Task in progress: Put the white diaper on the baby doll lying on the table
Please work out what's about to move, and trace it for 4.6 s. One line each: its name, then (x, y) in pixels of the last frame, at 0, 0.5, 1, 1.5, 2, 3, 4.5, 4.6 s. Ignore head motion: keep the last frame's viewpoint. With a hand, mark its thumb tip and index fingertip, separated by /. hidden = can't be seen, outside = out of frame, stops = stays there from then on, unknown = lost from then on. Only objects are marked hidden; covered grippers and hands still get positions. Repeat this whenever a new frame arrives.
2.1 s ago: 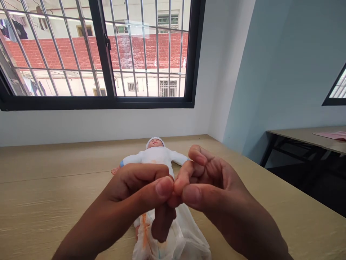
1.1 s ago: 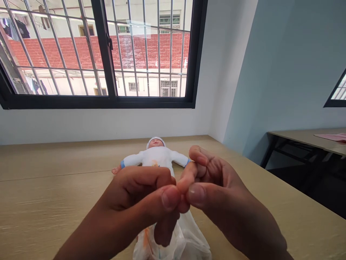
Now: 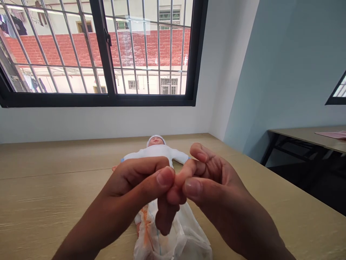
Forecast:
left hand: (179, 159)/(177, 201) (173, 170)/(176, 221) (174, 170)/(187, 216) (175, 171)/(180, 215) (173, 173)/(177, 224) (174, 171)/(153, 223) (169, 169)/(158, 198) (170, 167)/(158, 185)
right hand: (181, 184)/(185, 193) (178, 191)/(185, 195) (181, 183)/(190, 201) (180, 184)/(196, 189) (181, 194)/(201, 188) (182, 193)/(199, 179) (181, 183)/(200, 168) (182, 175)/(203, 167)

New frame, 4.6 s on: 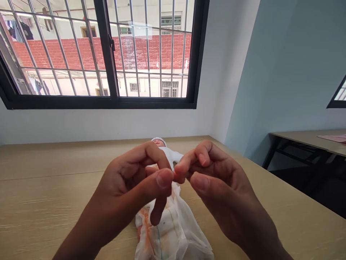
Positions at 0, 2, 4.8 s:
left hand: (177, 170)/(164, 188) (181, 171)/(162, 176) (159, 171)/(143, 182)
right hand: (189, 178)/(209, 170) (163, 196)/(172, 215) (161, 192)/(155, 210)

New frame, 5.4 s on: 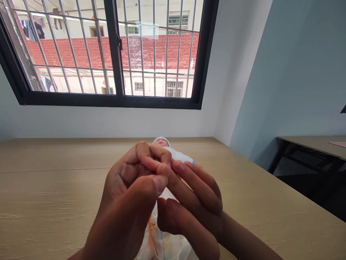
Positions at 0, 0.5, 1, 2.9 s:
left hand: (164, 155)/(153, 162) (169, 172)/(159, 178) (192, 174)/(188, 171) (201, 221)/(179, 230)
right hand: (166, 182)/(165, 212) (144, 183)/(151, 187) (171, 197)/(148, 194) unknown

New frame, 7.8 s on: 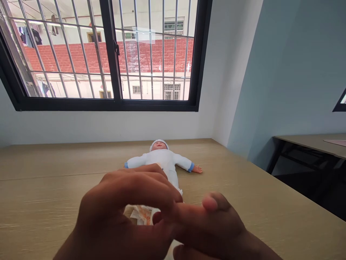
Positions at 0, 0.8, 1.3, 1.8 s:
left hand: (193, 205)/(175, 239) (181, 204)/(165, 224) (175, 188)/(158, 178) (174, 184)/(159, 176)

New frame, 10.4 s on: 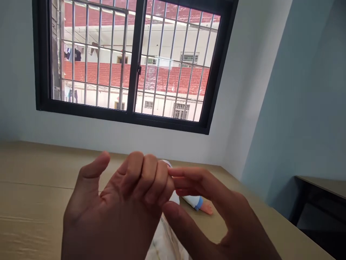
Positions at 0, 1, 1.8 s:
left hand: (117, 156)/(114, 191) (161, 241)/(133, 193) outside/(124, 192)
right hand: (167, 207)/(168, 181) (156, 246)/outside unknown

